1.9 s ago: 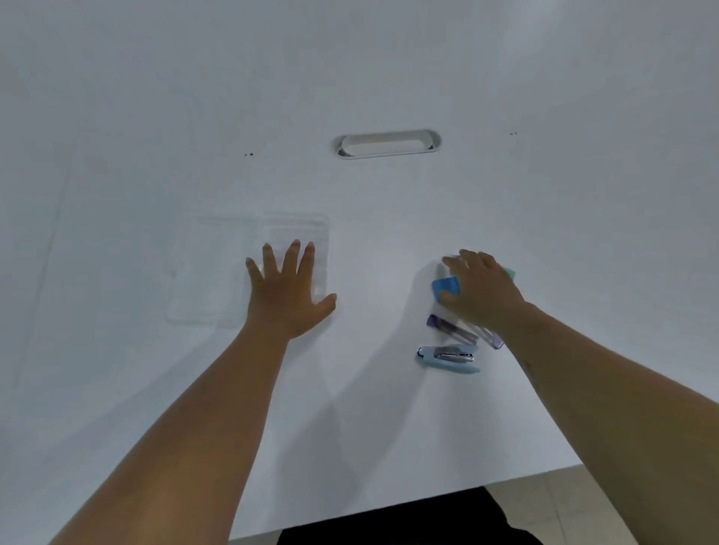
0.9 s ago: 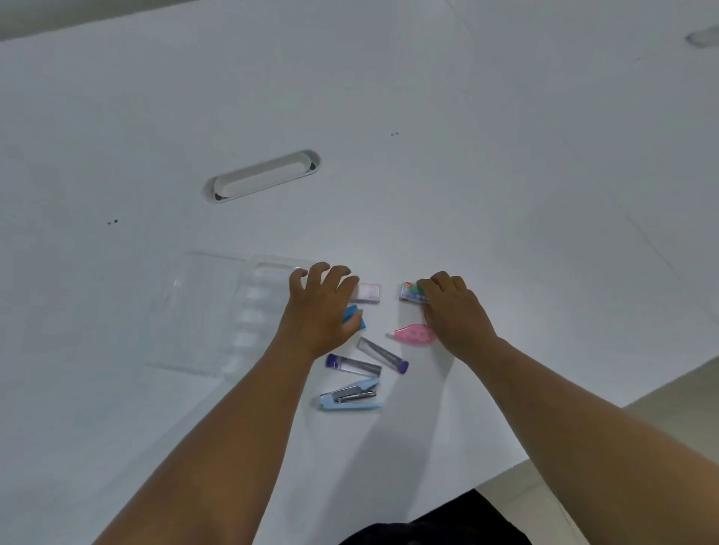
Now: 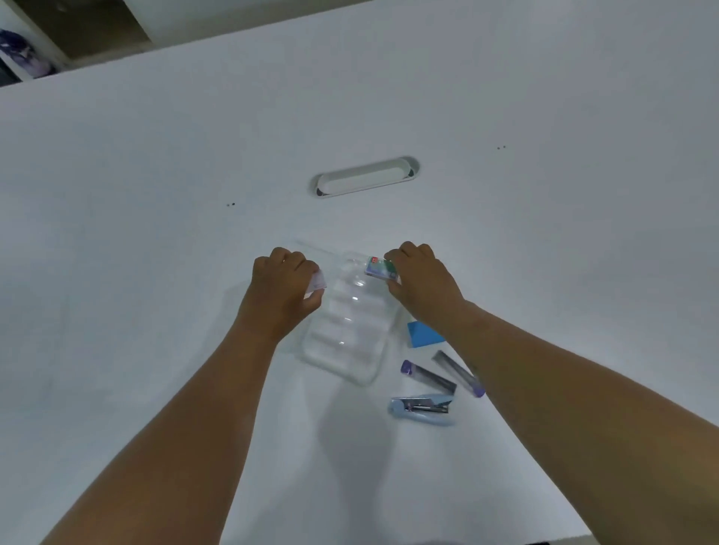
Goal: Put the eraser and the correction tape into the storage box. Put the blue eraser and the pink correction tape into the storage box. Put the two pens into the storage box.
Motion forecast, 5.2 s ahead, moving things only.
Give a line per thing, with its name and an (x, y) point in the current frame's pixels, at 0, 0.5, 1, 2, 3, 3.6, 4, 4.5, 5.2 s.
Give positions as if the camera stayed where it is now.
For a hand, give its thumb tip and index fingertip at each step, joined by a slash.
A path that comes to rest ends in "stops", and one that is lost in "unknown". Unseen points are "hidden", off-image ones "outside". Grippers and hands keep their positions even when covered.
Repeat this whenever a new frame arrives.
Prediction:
eraser with green and blue label: (381, 269) (388, 275) (398, 275) (407, 279) stops
pale pink eraser: (315, 283) (309, 289) (374, 270) hidden (376, 278) stops
blue eraser: (425, 333) (425, 333) (425, 333) (425, 333) (574, 353) (453, 291) (384, 298) (391, 297) (391, 297)
pink correction tape: (484, 361) (484, 361) (484, 361) hidden (493, 359) (401, 313) (344, 319) (379, 321) (387, 324)
left hand: (316, 291)/(309, 280) (312, 295)/(308, 284) (378, 272)/(379, 257) (396, 308)/(390, 274) (489, 371)/(486, 343) (401, 323)/(395, 305) (344, 326)/(338, 309) (379, 326)/(377, 304) (409, 355)/(404, 325)
right hand: (395, 277)/(393, 264) (397, 282)/(397, 260) (409, 281)/(405, 261) (429, 323)/(435, 295) (578, 372)/(589, 354) (456, 307)/(463, 284) (395, 299)/(389, 286) (413, 291)/(411, 279) (458, 374)/(462, 361)

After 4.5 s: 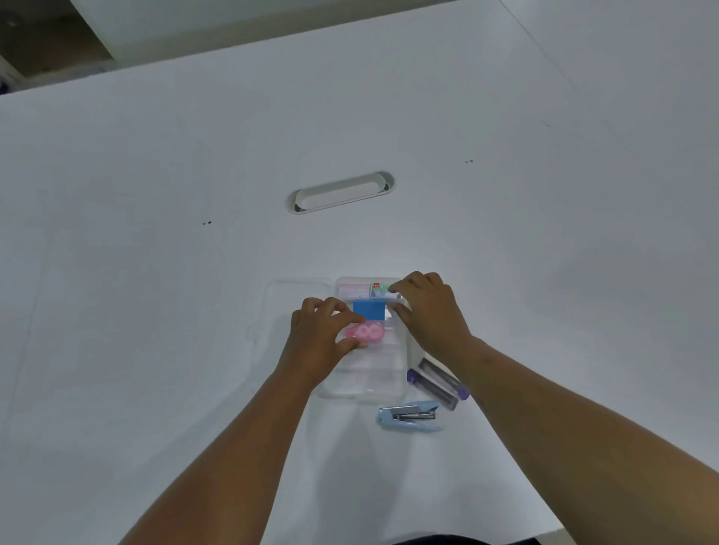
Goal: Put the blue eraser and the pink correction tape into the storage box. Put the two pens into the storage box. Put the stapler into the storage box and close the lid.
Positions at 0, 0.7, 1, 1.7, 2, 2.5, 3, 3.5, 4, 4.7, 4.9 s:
clear tube with purple cap: (431, 389) (431, 389) (431, 389) (438, 381) (447, 373) (338, 344) (353, 352) (360, 339) stops
clear tube with purple cap: (444, 379) (441, 374) (451, 379) (489, 368) (490, 366) (407, 349) (387, 363) (363, 356) stops
light blue stapler: (409, 416) (409, 416) (409, 416) (409, 416) (409, 416) (409, 416) (409, 416) (409, 416) (426, 409) (358, 386) (328, 340)
left hand: (365, 337)/(362, 316) (395, 364)/(389, 334) (424, 382)/(416, 360) (428, 383)/(428, 366) (433, 373)/(432, 361) (323, 355)/(321, 341) (341, 362)/(336, 345) (366, 367)/(353, 325) (339, 363)/(315, 321) (323, 357)/(315, 322) (323, 355)/(317, 322)
right hand: (396, 300)/(393, 289) (443, 379)/(446, 366) (472, 391)/(468, 383) (507, 384)/(505, 379) (502, 380)/(504, 376) (420, 356)/(422, 347) (408, 356)/(408, 340) (412, 444)/(418, 399) (431, 423)/(427, 396) (375, 396)/(371, 361) (378, 409)/(378, 359)

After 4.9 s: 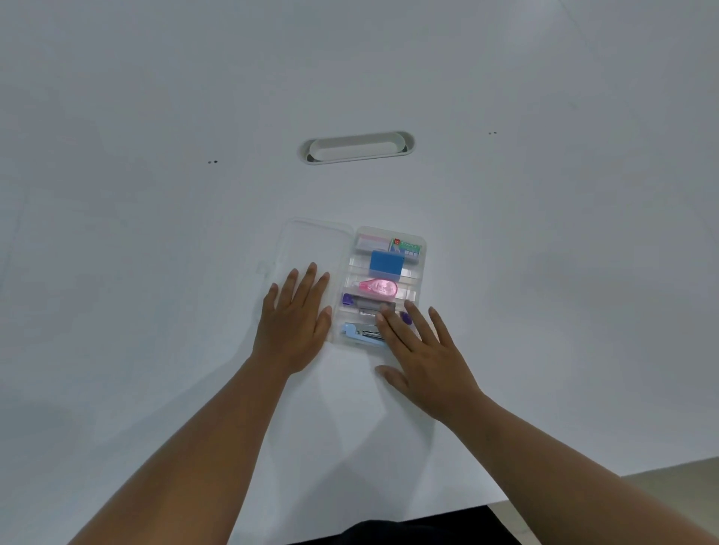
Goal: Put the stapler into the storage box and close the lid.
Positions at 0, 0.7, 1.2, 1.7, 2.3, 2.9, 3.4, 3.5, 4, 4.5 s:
clear plastic storage box: (377, 288) (378, 286) (383, 287) (383, 295) (386, 287) (391, 302) (385, 289) (385, 275) (373, 203) (370, 167)
left hand: (328, 307)/(323, 275) (357, 292)/(329, 263) (353, 254)/(345, 211) (331, 216)/(329, 205) (330, 187)/(331, 185) (358, 335)/(354, 310) (352, 332)/(352, 314) (351, 316)/(352, 299) (345, 252)/(343, 230) (349, 228)/(338, 190)
right hand: (379, 365)/(383, 317) (388, 271)/(379, 232) (392, 272)/(424, 244) (401, 205)/(395, 199) (410, 181)/(404, 181) (431, 330)/(422, 304) (433, 341)/(414, 310) (430, 325)/(413, 298) (410, 250)/(404, 222) (390, 230)/(402, 190)

